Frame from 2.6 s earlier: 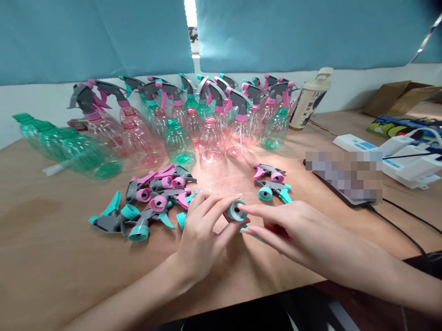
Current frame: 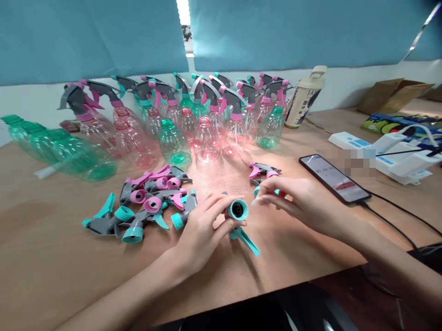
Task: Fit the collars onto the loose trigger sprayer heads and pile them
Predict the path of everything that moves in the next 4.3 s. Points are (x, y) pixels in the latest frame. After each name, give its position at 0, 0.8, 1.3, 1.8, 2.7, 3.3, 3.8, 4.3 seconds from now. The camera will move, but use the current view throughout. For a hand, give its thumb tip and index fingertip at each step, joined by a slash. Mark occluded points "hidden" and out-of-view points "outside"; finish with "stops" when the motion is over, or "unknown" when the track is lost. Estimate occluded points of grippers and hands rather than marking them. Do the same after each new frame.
teal and grey trigger sprayer head: (238, 217) (229, 207) (238, 220) (256, 243) (235, 210) (235, 215) stops
small white gasket ring: (254, 202) (240, 189) (233, 183) (232, 177) (233, 200) (234, 206) stops
left hand: (235, 215)/(241, 201) (231, 208)/(232, 195) (244, 224)/(240, 209) (260, 244)/(258, 223) (239, 212)/(235, 198) (241, 216)/(237, 200) (243, 218)/(237, 202) (241, 214)/(234, 201)
right hand: (263, 201)/(264, 204) (232, 198)/(238, 203) (238, 183)/(236, 185) (241, 178)/(233, 180) (233, 198)/(228, 184) (245, 202)/(231, 184) (248, 194)/(223, 189) (242, 200)/(222, 191)

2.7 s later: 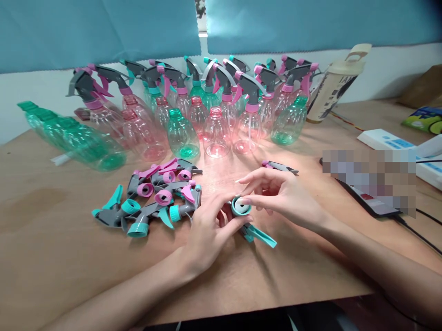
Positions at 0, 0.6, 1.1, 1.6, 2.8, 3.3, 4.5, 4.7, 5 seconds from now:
left hand: (248, 217)/(245, 200) (251, 222)/(247, 204) (252, 224)/(246, 206) (251, 221)/(244, 206) (245, 219)/(243, 205) (253, 225)/(248, 200) stops
right hand: (243, 203)/(238, 185) (257, 209)/(243, 188) (261, 200)/(232, 192) (254, 207)/(231, 195) (252, 207)/(227, 199) (259, 203)/(244, 210) (255, 199)/(244, 208) (251, 200)/(240, 204) (254, 186)/(236, 179)

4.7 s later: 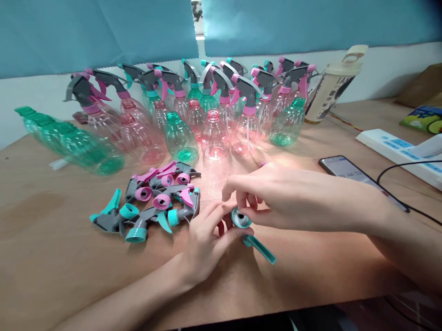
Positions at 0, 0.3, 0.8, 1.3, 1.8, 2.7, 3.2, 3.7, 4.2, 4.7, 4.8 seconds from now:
teal and grey trigger sprayer head: (243, 225) (244, 225) (143, 193) (134, 211) (150, 201) stops
teal and grey trigger sprayer head: (280, 194) (280, 194) (280, 194) (280, 194) (280, 194) (280, 194) (282, 193) (270, 231) (226, 218) (209, 213) (209, 213)
small white gasket ring: (242, 217) (244, 217) (142, 188) (146, 196) (150, 201) stops
small white gasket ring: hidden hidden (271, 212) hidden hidden hidden (280, 189) (277, 221) (224, 217) (206, 213) (207, 212)
left hand: (251, 230)/(245, 210) (251, 230)/(247, 203) (165, 195)/(146, 177) (157, 202)/(148, 187) (240, 268)/(246, 254) (284, 205)/(281, 195) (280, 198)/(280, 182) (270, 229)/(275, 207) (228, 221)/(228, 207) (218, 215)/(204, 207) (219, 215)/(204, 208)
right hand: (250, 205)/(238, 209) (251, 192)/(233, 185) (251, 218)/(225, 205) (226, 242)/(229, 226) (249, 270)/(245, 250) (324, 219)/(306, 211) (310, 227)/(309, 193) (278, 271)/(257, 226) (250, 218)/(235, 208) (231, 222)/(224, 227) (231, 230)/(227, 234)

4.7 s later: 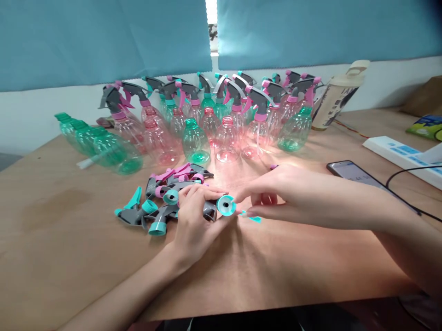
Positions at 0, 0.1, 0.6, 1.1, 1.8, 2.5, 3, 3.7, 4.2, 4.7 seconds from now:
teal and grey trigger sprayer head: (226, 208) (226, 208) (227, 210) (237, 214) (230, 207) (236, 215) (239, 219) (243, 224) (246, 227) (241, 219)
small white gasket ring: (226, 205) (226, 205) (228, 207) (234, 210) (227, 201) (233, 211) (237, 214) hidden hidden hidden
left hand: (234, 209)/(224, 201) (235, 210)/(223, 202) (237, 213)/(224, 205) (240, 217)/(238, 201) (231, 211)/(232, 193) (241, 220)/(240, 201) (245, 222)/(242, 209) (244, 223)/(240, 223) (238, 225)/(238, 236) (243, 227)/(245, 210)
right hand: (251, 212)/(244, 217) (251, 219)/(246, 223) (238, 221)/(235, 223) (244, 204)/(242, 217) (247, 206)/(245, 216) (246, 213)/(246, 225) (249, 211)/(253, 219) (248, 214)/(249, 227) (255, 215)/(253, 232) (265, 198)/(265, 215)

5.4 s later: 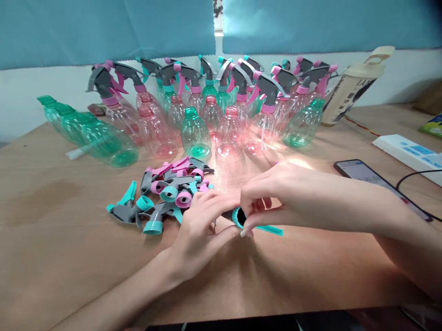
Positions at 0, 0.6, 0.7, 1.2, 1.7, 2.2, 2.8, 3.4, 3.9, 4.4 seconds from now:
small white gasket ring: hidden (247, 203) (248, 205) (249, 217) (245, 215) (243, 216) (243, 216) (243, 217) (236, 210) (237, 210)
left hand: (239, 224)/(245, 211) (243, 221)/(244, 210) (246, 223)/(242, 209) (247, 226)/(242, 208) (246, 224)/(246, 207) (245, 227)/(242, 205) (248, 227)/(245, 205) (245, 229)/(244, 210) (238, 215)/(235, 204) (239, 218)/(238, 203)
right hand: (252, 221)/(257, 225) (247, 203)/(238, 210) (245, 202)/(234, 212) (246, 222)/(225, 207) (257, 209)/(246, 204) (256, 211)/(242, 209) (256, 209)/(244, 212) (254, 210)/(237, 212) (245, 202)/(230, 195) (254, 203)/(238, 204)

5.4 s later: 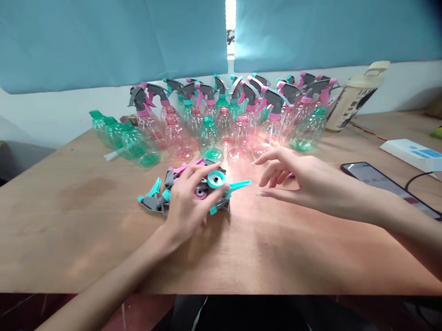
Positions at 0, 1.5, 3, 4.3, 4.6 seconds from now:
teal and grey trigger sprayer head: (217, 183) (198, 183) stops
pink and grey trigger sprayer head: (287, 175) (296, 172) (254, 199) (262, 210) (263, 211)
small white gasket ring: (216, 178) (197, 182) stops
left hand: (225, 184)/(221, 164) (268, 218)/(277, 213) (258, 208)/(259, 195) (256, 219)/(268, 208) (257, 219)/(268, 212)
right hand: (262, 192)/(256, 169) (299, 183)/(296, 173) (278, 199)/(272, 215) (265, 205)/(274, 215) (271, 204)/(272, 217)

